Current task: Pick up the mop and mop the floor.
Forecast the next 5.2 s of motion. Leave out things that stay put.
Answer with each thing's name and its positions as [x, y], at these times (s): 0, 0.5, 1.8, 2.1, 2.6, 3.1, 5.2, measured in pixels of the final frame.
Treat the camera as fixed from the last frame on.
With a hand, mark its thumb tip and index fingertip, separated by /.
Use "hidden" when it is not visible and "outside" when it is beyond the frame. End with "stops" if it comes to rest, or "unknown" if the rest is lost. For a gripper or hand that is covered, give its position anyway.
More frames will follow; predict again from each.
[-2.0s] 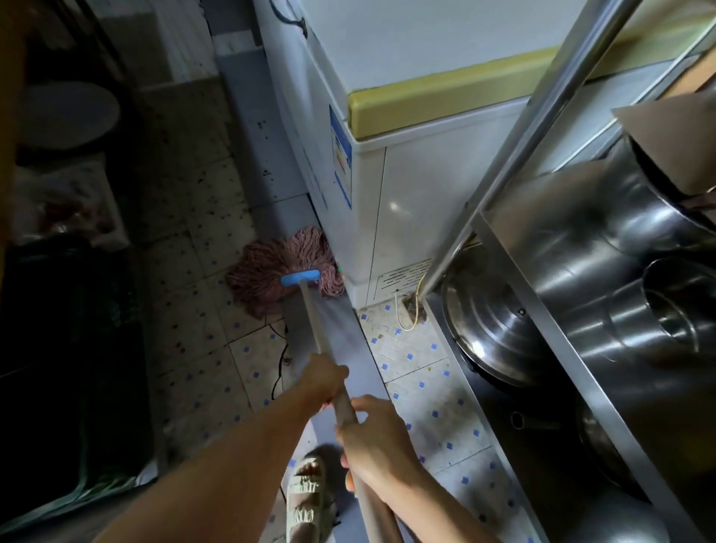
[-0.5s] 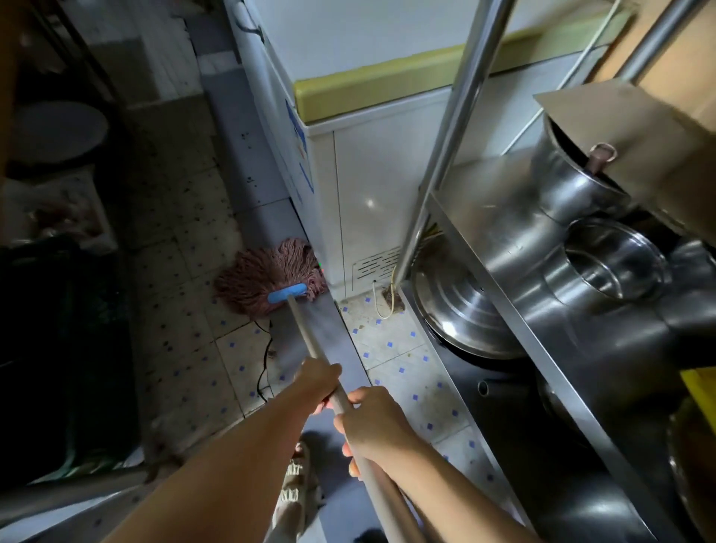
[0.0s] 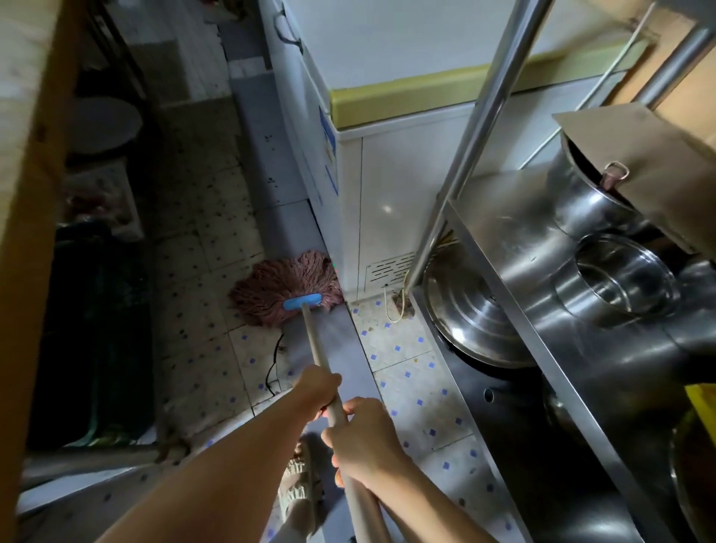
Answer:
pink string mop with blue clamp and long handle: [304, 305] [260, 224] [230, 106] [220, 84] [205, 44] [226, 89] [232, 112]
left hand: [337, 378]/[332, 384] [294, 284]/[294, 296] [257, 161]/[254, 171] [249, 133]/[246, 140] [241, 99]/[235, 112] [256, 138]/[250, 141] [261, 159]/[257, 172]
right hand: [334, 429]/[325, 424] [275, 299]/[270, 306] [232, 147]/[232, 139] [227, 113]/[227, 100] [215, 88]/[214, 79] [238, 131]/[235, 137] [244, 161]/[244, 166]

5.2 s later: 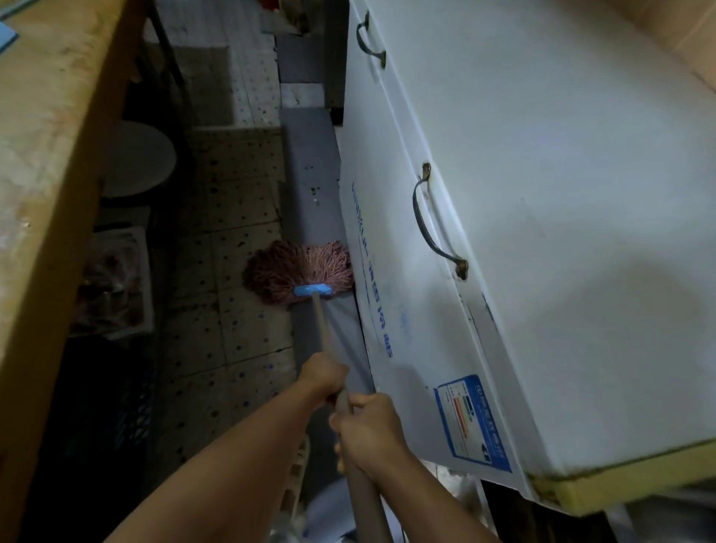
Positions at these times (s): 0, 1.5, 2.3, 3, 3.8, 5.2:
pink string mop with blue clamp and long handle: [314, 293] [303, 225] [288, 150] [309, 121] [289, 65] [289, 92]
left hand: [343, 366]/[332, 373] [325, 290]/[315, 299] [311, 217]/[304, 220] [322, 179]/[319, 188] [308, 118]/[302, 128] [307, 151]/[299, 154]
right hand: [331, 418]/[329, 423] [311, 317]/[315, 320] [295, 217]/[289, 216] [313, 177]/[308, 176] [295, 104]/[291, 97] [285, 136]/[286, 130]

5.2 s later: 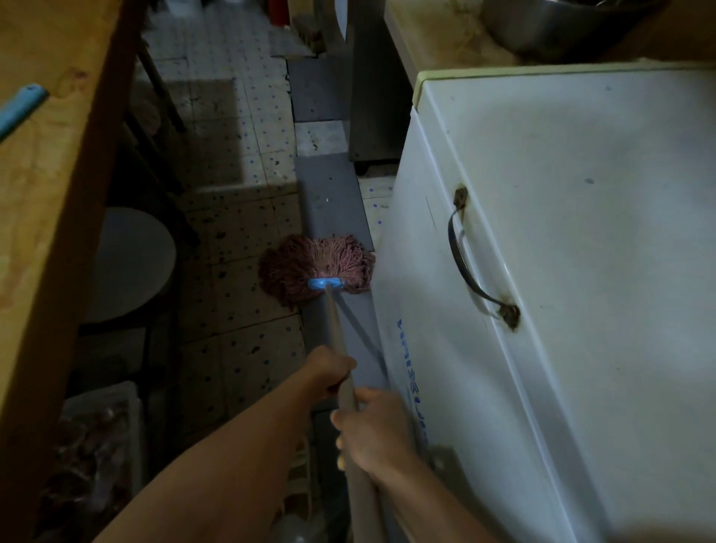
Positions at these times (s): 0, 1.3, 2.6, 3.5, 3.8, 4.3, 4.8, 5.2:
pink string mop with blue clamp and long handle: [328, 287] [313, 192] [301, 96] [298, 101] [308, 137] [309, 149] [289, 86] [281, 49]
left hand: [353, 359]/[342, 366] [348, 258]/[337, 265] [328, 158]/[322, 168] [327, 160]/[321, 170] [341, 202]/[338, 211] [334, 213]/[331, 218] [308, 142]/[303, 151] [302, 110]/[296, 104]
right hand: [330, 406]/[333, 403] [334, 277]/[335, 273] [310, 149]/[313, 139] [312, 153]/[315, 142] [333, 200]/[329, 200] [320, 215]/[321, 215] [289, 132]/[289, 129] [285, 101]/[283, 87]

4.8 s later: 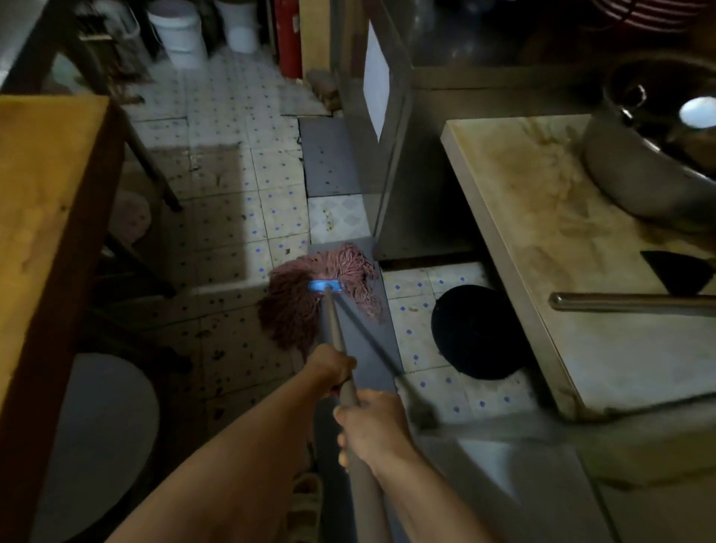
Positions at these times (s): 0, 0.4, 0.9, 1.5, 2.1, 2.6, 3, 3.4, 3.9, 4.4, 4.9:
pink string mop with blue clamp and long handle: [327, 289] [313, 216] [331, 168] [338, 157] [332, 218] [345, 226] [364, 263] [386, 348] [381, 330] [334, 210] [313, 158]
left hand: [352, 363]/[342, 366] [339, 292]/[333, 294] [356, 233]/[349, 242] [357, 217]/[348, 227] [362, 296]/[355, 305] [363, 298]/[357, 304] [388, 340]/[381, 350] [411, 432]/[405, 439] [405, 412]/[398, 418] [356, 278]/[349, 284] [338, 223]/[334, 230]
right hand: [333, 404]/[333, 399] [322, 318]/[321, 308] [346, 247]/[347, 237] [349, 228]/[347, 220] [349, 321]/[355, 315] [342, 318]/[351, 316] [379, 372]/[381, 369] [418, 501]/[415, 494] [404, 475]/[405, 475] [343, 299]/[343, 291] [320, 231]/[321, 220]

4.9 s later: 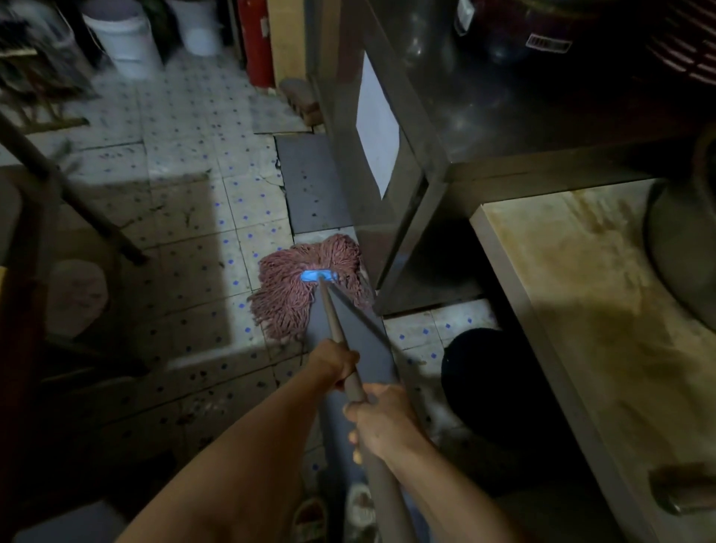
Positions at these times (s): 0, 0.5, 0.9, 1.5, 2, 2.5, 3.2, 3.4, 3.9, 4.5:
pink string mop with blue clamp and long handle: [320, 279] [325, 219] [337, 225] [341, 257] [339, 197] [312, 145] [320, 142] [320, 132] [313, 106] [320, 127]
left hand: [357, 356]/[351, 363] [355, 280]/[342, 289] [367, 301]/[367, 310] [371, 337]/[364, 348] [366, 271]/[352, 280] [349, 215]/[341, 216] [350, 202]/[341, 204] [351, 198]/[342, 200] [346, 183]/[337, 192] [347, 199]/[340, 206]
right hand: [343, 404]/[346, 398] [343, 310]/[344, 306] [365, 338]/[364, 327] [369, 381]/[365, 375] [365, 293]/[362, 288] [338, 220]/[335, 219] [338, 204]/[339, 207] [341, 206]/[341, 203] [338, 192]/[337, 184] [341, 205]/[339, 195]

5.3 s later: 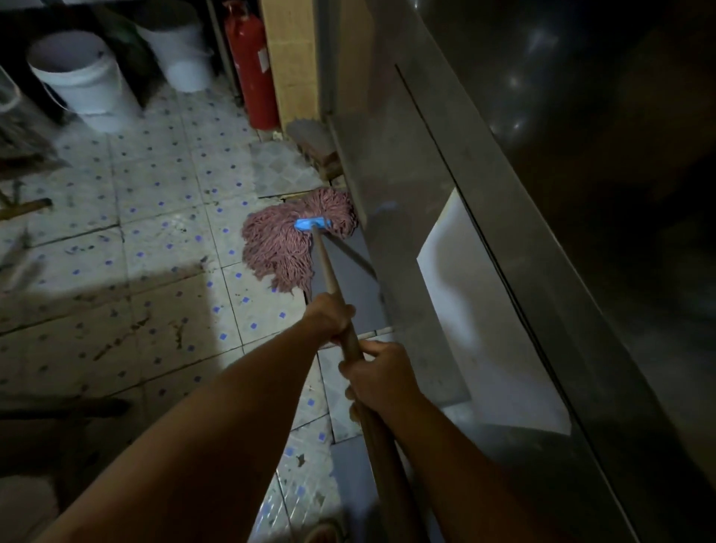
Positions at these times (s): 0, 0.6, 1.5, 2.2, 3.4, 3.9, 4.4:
pink string mop with blue clamp and long handle: [313, 227] [350, 331] [395, 399] [319, 201] [459, 532] outside [427, 535]
left hand: [352, 308]/[342, 315] [404, 446]/[386, 442] [448, 509]/[424, 506] [356, 279]/[344, 287] outside outside outside
right hand: [341, 361]/[342, 353] outside outside [349, 325]/[345, 324] outside outside outside

